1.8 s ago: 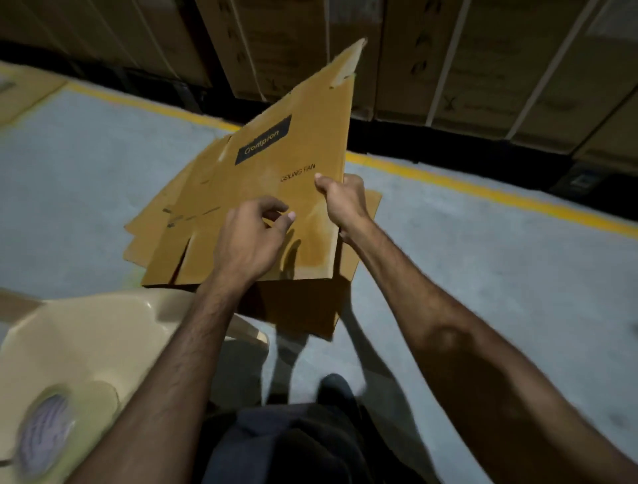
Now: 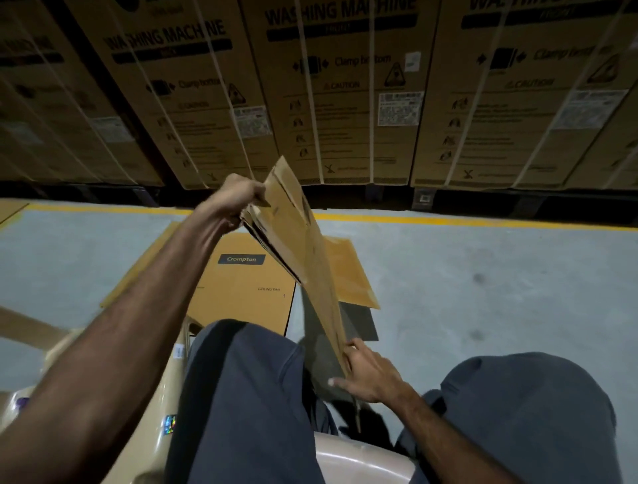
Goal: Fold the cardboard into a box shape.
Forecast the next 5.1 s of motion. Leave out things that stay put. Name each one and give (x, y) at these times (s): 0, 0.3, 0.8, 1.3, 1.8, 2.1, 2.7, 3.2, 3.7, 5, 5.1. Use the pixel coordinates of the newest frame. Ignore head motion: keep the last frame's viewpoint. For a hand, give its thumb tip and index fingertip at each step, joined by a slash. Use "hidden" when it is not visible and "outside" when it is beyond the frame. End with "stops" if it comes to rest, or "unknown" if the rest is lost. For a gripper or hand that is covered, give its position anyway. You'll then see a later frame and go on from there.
brown Crompton cardboard box: (304, 259) (336, 288) (336, 306) (323, 304) (339, 297) (365, 293) (393, 272) (397, 266) (420, 266) stops
left hand: (265, 198)/(265, 202) (323, 249)/(331, 251) (339, 296)/(334, 293) (318, 291)/(315, 293) (324, 290)/(331, 292) (331, 285)/(338, 282) (347, 301)/(342, 293) (361, 289)/(355, 284) (421, 304)/(409, 304) (344, 277)/(324, 246) (342, 265)/(331, 245)
right hand: (331, 381)/(346, 360) (353, 298)/(344, 295) (336, 272)/(340, 280) (320, 282)/(337, 286) (354, 288)/(360, 290) (415, 284)/(419, 289) (516, 272)/(523, 278) (500, 277)/(514, 286) (526, 276)/(542, 280) (504, 287)/(508, 284) (492, 290)/(496, 286)

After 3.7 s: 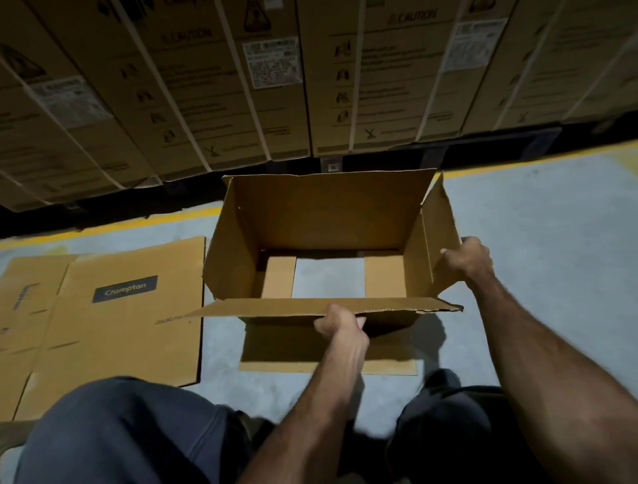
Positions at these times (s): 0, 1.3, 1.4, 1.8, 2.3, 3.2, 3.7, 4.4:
brown Crompton cardboard box: (331, 264) (327, 271) (327, 270) (328, 281) (327, 286) (330, 281) (336, 276) (338, 275)
left hand: (338, 314)/(325, 314) (241, 302)/(205, 268) (235, 287)/(216, 263) (272, 314)/(254, 278) (271, 313)/(260, 288) (284, 223)/(289, 212) (289, 256)/(288, 249) (312, 268)/(309, 233)
right hand: (442, 250)/(458, 250) (422, 270)/(426, 264) (411, 276)/(415, 269) (390, 303)/(395, 287) (391, 305)/(389, 301) (337, 292)/(331, 282) (345, 264)/(354, 257) (355, 281)/(384, 268)

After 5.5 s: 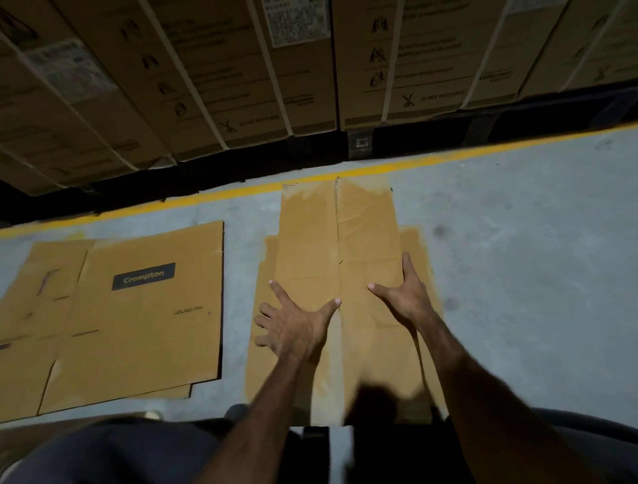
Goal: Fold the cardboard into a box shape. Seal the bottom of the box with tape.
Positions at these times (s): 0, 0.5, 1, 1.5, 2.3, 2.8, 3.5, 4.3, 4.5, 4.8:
brown Crompton cardboard box: (341, 296) (339, 292) (335, 288) (332, 285) (333, 294) (328, 298) stops
roll of clear tape: hidden hidden hidden hidden hidden hidden outside outside outside (230, 262)
blue-handled scissors: hidden hidden hidden hidden hidden outside outside outside outside (284, 229)
left hand: (339, 295)/(269, 284) (338, 289)/(265, 289) (335, 288)/(264, 275) (328, 284)/(260, 268) (299, 311)/(254, 283) outside outside outside outside (229, 265)/(241, 273)
right hand: (365, 285)/(405, 252) (354, 293)/(400, 252) (356, 309)/(402, 275) (354, 321)/(405, 287) (363, 328)/(395, 298) outside/(52, 385) outside outside outside/(6, 377) (321, 263)/(324, 242)

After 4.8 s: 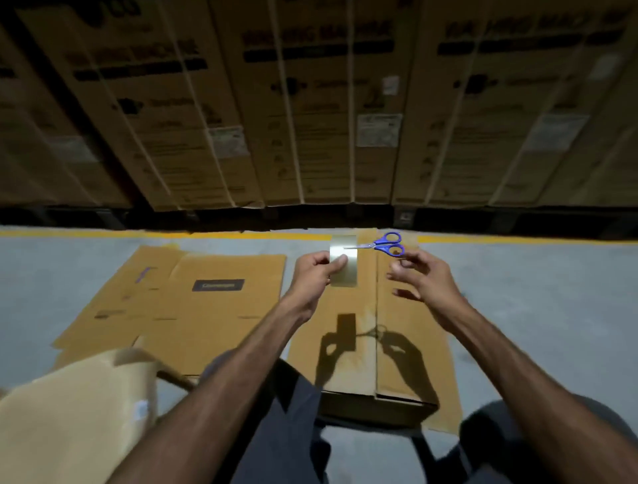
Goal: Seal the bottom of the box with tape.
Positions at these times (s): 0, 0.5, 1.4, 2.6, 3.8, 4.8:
roll of clear tape: (344, 259) (381, 270) (364, 272) (361, 288) (357, 278) (395, 267)
blue-handled scissors: (379, 245) (411, 271) (384, 265) (383, 276) (378, 276) hidden
left hand: (344, 260)/(347, 267) (380, 273)/(383, 273) (366, 265)/(364, 269) (365, 271)/(367, 272) (347, 250)/(350, 251) (383, 221)/(385, 224)
right hand: (392, 268)/(394, 259) (398, 251)/(402, 264) (377, 264)/(382, 270) (370, 277)/(375, 282) (357, 278)/(359, 283) (390, 251)/(396, 272)

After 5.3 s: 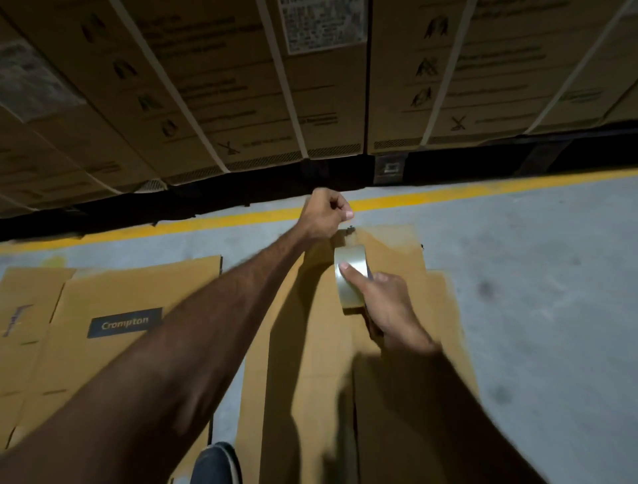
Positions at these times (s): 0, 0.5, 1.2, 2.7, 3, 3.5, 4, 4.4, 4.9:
roll of clear tape: (352, 276) (346, 245) (348, 238) (347, 242) (347, 242) (349, 243) (349, 244) (350, 259) (351, 267)
blue-handled scissors: hidden (362, 250) (368, 240) (365, 246) (365, 246) (368, 246) (370, 246) (368, 263) (367, 272)
left hand: (348, 217)/(347, 218) (340, 220)/(345, 221) (344, 223)/(348, 224) (342, 239)/(340, 238) (342, 230)/(344, 236) (345, 232)/(348, 236) (355, 226)/(347, 243) (351, 231)/(351, 241) (353, 227)/(333, 237)
right hand: (339, 259)/(345, 285) (333, 244)/(339, 247) (338, 233)/(337, 243) (336, 232)/(336, 252) (340, 234)/(339, 253) (341, 241)/(342, 253) (342, 230)/(345, 246) (343, 247)/(342, 271) (343, 252)/(343, 278)

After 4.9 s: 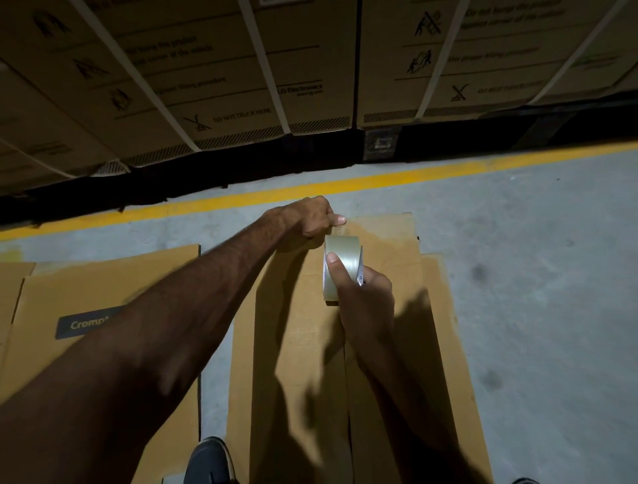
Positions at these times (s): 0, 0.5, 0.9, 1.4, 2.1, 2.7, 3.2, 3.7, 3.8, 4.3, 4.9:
brown Crompton cardboard box: (347, 349) (347, 349) (347, 349) (347, 349) (347, 349) (363, 318) (364, 316) (366, 320) (366, 317) (365, 310) (364, 307)
roll of clear tape: (343, 268) (353, 387) outside outside outside (384, 475) outside outside outside outside outside
blue-handled scissors: (361, 273) (375, 399) outside outside outside outside outside hidden hidden hidden hidden
left hand: (344, 216)/(322, 228) (344, 218)/(320, 231) (336, 216)/(327, 223) (299, 362)/(258, 332) outside outside outside outside outside outside outside
right hand: (334, 253)/(335, 280) (338, 381)/(353, 412) outside outside outside (377, 467)/(365, 473) outside outside outside outside outside

